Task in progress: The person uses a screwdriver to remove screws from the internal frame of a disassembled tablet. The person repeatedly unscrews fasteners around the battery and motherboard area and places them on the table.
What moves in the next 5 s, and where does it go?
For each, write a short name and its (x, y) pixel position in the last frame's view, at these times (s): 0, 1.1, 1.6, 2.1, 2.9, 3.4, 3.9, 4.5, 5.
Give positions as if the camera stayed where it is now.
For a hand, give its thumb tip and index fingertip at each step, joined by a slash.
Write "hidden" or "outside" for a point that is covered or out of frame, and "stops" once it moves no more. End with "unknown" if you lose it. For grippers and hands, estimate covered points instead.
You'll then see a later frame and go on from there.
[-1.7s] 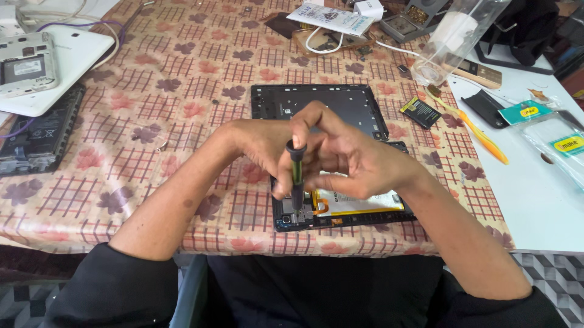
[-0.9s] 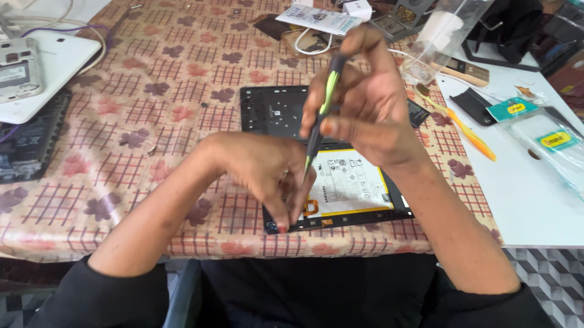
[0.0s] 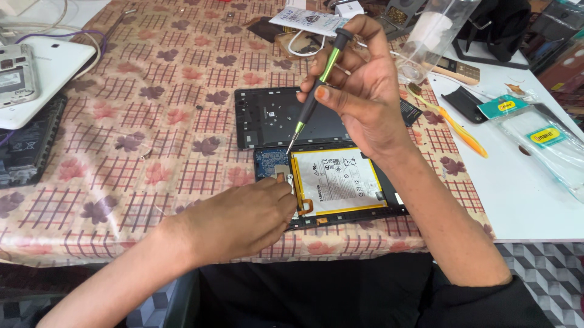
green and black screwdriver: (318, 89) (331, 68) (286, 123) (257, 171) (257, 173) (255, 176) (257, 183) stops
left hand: (282, 226)/(283, 211) (277, 165)/(272, 157) (268, 103)/(274, 94) (261, 95)/(268, 93) (260, 97)/(269, 95) (263, 99)/(272, 97) (277, 123)/(284, 108) (275, 128)/(278, 113) (280, 130)/(280, 114)
right hand: (316, 95)/(345, 35) (330, 73)/(370, 18) (281, 138)/(301, 73) (257, 192)/(257, 137) (257, 194)/(257, 142) (255, 198)/(253, 147) (260, 199)/(264, 160) (267, 198)/(258, 151) (264, 200)/(253, 150)

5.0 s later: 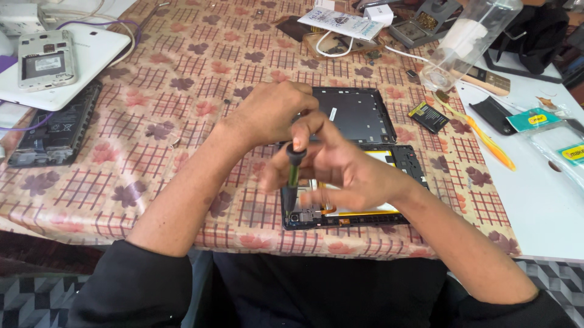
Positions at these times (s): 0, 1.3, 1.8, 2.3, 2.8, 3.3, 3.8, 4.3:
green and black screwdriver: (293, 179) (293, 170) (295, 167) (372, 67) (361, 71) (398, 58) (386, 70) (382, 74)
left hand: (308, 131)/(309, 115) (305, 123)/(314, 117) (299, 124)/(306, 118) (297, 86)/(308, 79) (315, 120)/(324, 111) (322, 101)/(312, 103) (306, 85)/(315, 78) (297, 83)/(305, 77)
right hand: (296, 200)/(291, 149) (290, 189)/(296, 136) (295, 184)/(303, 126) (353, 73)/(413, 31) (344, 76)/(397, 43) (387, 53)/(393, 31) (374, 70)/(373, 48) (367, 71)/(375, 66)

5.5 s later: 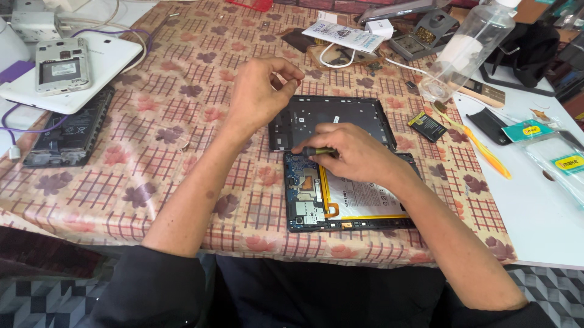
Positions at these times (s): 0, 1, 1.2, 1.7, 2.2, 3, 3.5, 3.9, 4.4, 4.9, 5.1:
green and black screwdriver: (327, 151) (320, 157) (318, 158) (333, 164) (376, 91) (373, 85) (348, 90) (344, 94) (341, 100) (318, 123) (320, 121)
left hand: (295, 83)/(299, 76) (296, 89)/(302, 80) (297, 90)/(302, 80) (295, 94)/(301, 86) (284, 97)/(290, 95) (294, 125)/(297, 114) (288, 117)/(297, 113) (285, 110)/(290, 108) (294, 144)/(295, 134) (286, 155)/(291, 147) (283, 153)/(291, 148)
right hand: (313, 161)/(293, 151) (309, 157)/(289, 148) (303, 174)/(304, 163) (319, 188)/(323, 177) (382, 110)/(369, 62) (371, 89)/(392, 40) (340, 90)/(371, 67) (339, 91)/(369, 69) (335, 98)/(371, 78) (315, 123)/(348, 93) (318, 121)/(351, 92)

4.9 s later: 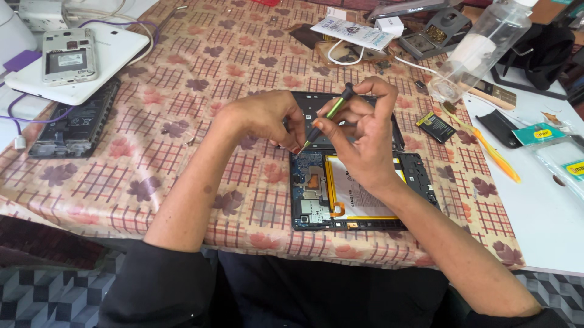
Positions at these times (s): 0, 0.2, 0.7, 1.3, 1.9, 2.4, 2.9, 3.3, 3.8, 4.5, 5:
green and black screwdriver: (325, 119) (327, 117) (325, 118) (326, 119) (326, 120) (324, 122) (312, 122) (313, 114) (318, 114) (319, 113) (325, 117)
right hand: (321, 120)/(357, 89) (325, 118)/(361, 88) (321, 119)/(357, 91) (322, 122)/(356, 96) (323, 122)/(356, 97) (321, 124)/(354, 99) (312, 131)/(330, 102) (313, 113)/(328, 79) (306, 120)/(335, 82) (312, 120)/(339, 79) (318, 116)/(353, 80)

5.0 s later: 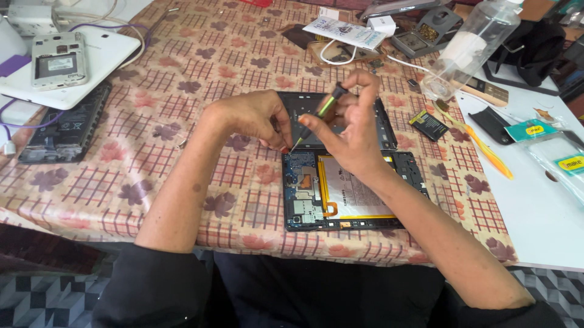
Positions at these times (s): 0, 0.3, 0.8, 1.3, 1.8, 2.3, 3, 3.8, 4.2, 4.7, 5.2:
green and black screwdriver: (318, 117) (312, 115) (338, 94) stops
left hand: (279, 150)/(288, 145) (278, 148)/(286, 143) (280, 109)/(286, 104) (293, 119)/(299, 114) (303, 133)/(305, 128) (304, 136)/(300, 129) (303, 135)/(301, 128) (295, 138)/(302, 128) (296, 139)/(299, 128) (297, 135)/(298, 126) (295, 134)/(297, 126)
right hand: (310, 116)/(344, 80) (297, 126)/(332, 84) (331, 103)/(368, 71) (332, 106)/(367, 69) (337, 101)/(376, 65) (336, 102)/(374, 65) (332, 103)/(372, 63) (331, 103)/(370, 64) stops

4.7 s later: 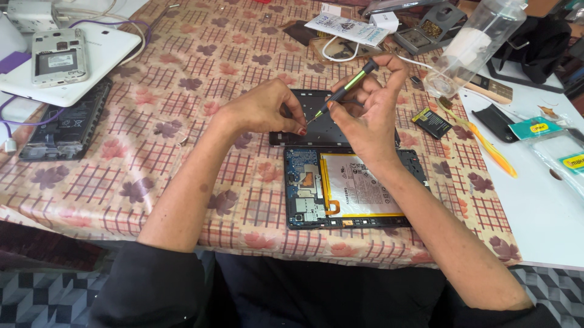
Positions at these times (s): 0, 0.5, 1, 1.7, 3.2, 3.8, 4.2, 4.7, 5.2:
green and black screwdriver: (341, 92) (341, 92) (333, 105) (305, 144) (297, 156) (301, 147) (305, 148) (350, 88) (338, 94)
left hand: (298, 133)/(300, 124) (297, 132)/(299, 124) (292, 142)/(301, 121) (286, 164)/(291, 147) (278, 103)/(272, 101) (278, 103)/(271, 101) (277, 103)/(271, 100) (286, 111)/(293, 107) (287, 113)/(298, 113)
right hand: (334, 102)/(372, 61) (334, 102)/(371, 63) (326, 121)/(362, 64) (305, 158)/(316, 100) (301, 164)/(300, 129) (288, 146)/(309, 109) (295, 152)/(316, 112) (349, 90)/(386, 60) (334, 100)/(367, 68)

